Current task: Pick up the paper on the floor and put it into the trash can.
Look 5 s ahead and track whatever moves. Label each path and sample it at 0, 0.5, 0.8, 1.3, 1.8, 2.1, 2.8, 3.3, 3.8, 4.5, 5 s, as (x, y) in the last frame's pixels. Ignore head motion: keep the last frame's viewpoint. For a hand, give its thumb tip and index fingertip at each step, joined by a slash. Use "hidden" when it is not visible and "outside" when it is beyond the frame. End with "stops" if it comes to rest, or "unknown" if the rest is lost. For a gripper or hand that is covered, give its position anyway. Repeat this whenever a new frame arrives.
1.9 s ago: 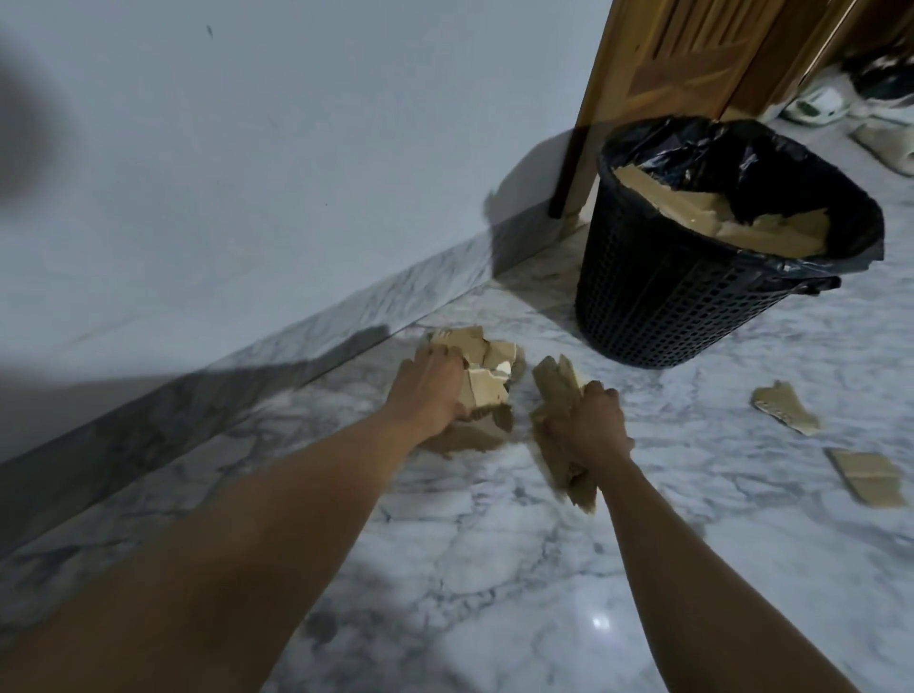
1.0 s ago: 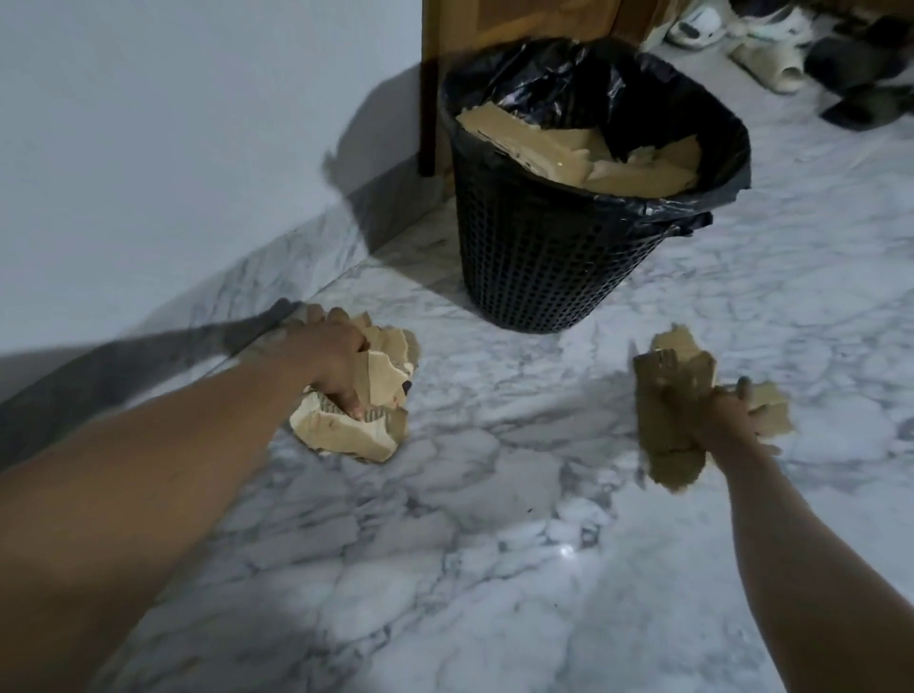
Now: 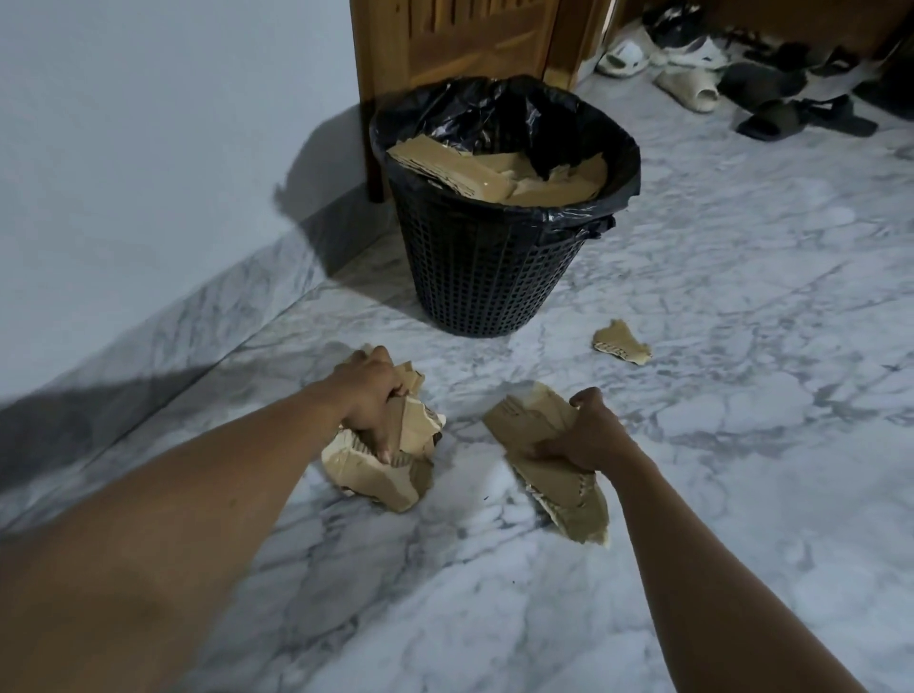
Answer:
crumpled bunch of torn cardboard: (386, 436) (422, 437) (427, 442) (428, 468) (406, 487) (387, 469) outside (465, 41) (501, 176) hidden hidden
long stack of torn cardboard: (548, 460) (607, 381) (587, 399) (506, 456) (485, 468) (463, 473) outside outside (561, 73) (544, 136) hidden
small jagged cardboard scrap: (621, 342) (599, 333) (575, 349) hidden hidden hidden hidden hidden hidden hidden hidden
left hand: (392, 469)/(390, 408) (432, 438)/(434, 402) (436, 456)/(429, 399) (440, 473)/(411, 441) (414, 493)/(368, 449) (393, 460)/(366, 449) outside (470, 13)/(384, 28) (502, 95)/(418, 64) (490, 166)/(473, 169) (449, 150)/(417, 106)
right hand: (523, 451)/(570, 418) (596, 359)/(619, 337) (569, 385)/(596, 376) (489, 433)/(507, 398) (451, 430)/(470, 420) (446, 445)/(462, 422) outside outside (618, 47)/(622, 41) (554, 153)/(551, 153) (602, 160)/(629, 165)

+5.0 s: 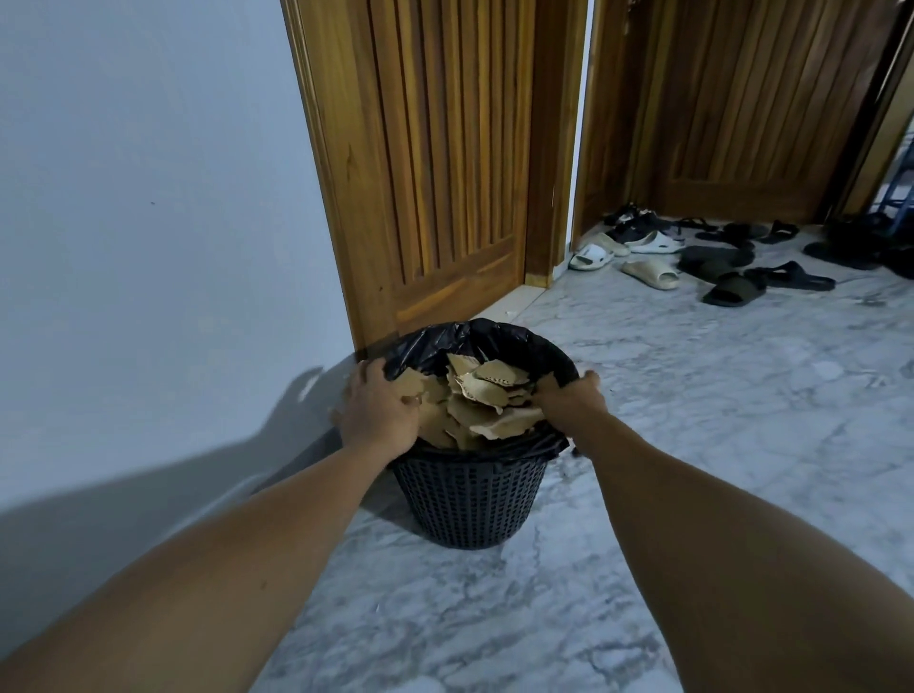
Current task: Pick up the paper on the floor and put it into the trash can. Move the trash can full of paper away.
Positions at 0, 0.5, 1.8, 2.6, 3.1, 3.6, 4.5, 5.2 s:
black mesh trash can with liner: (471, 436) (469, 425) hidden hidden outside outside outside outside
left hand: (413, 398)/(388, 366) (401, 409)/(405, 411) unknown
right hand: (544, 389)/(573, 384) (541, 405)/(536, 412) unknown

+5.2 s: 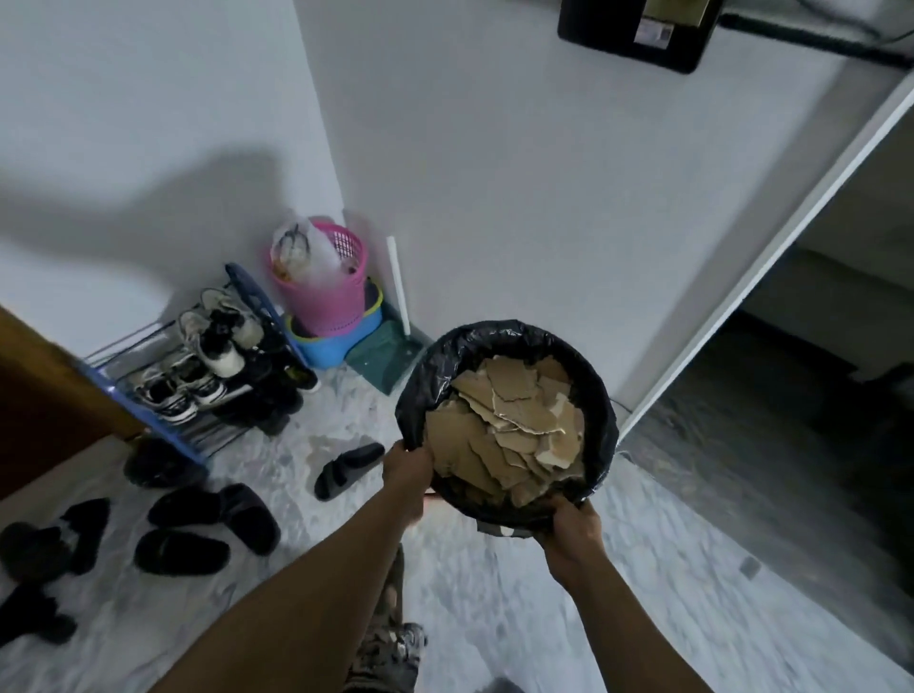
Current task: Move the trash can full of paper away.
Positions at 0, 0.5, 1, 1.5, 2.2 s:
black mesh trash can with liner: (507, 424) (516, 383) (521, 451) (534, 465) (541, 454)
left hand: (434, 449)/(430, 444) (460, 391)/(465, 386) (474, 458)/(478, 451) (487, 474)/(487, 467) (496, 468)/(492, 431)
right hand: (539, 510)/(543, 483) (528, 444)/(534, 435) (525, 504)/(531, 494) (541, 513)/(553, 504) (534, 502)/(572, 489)

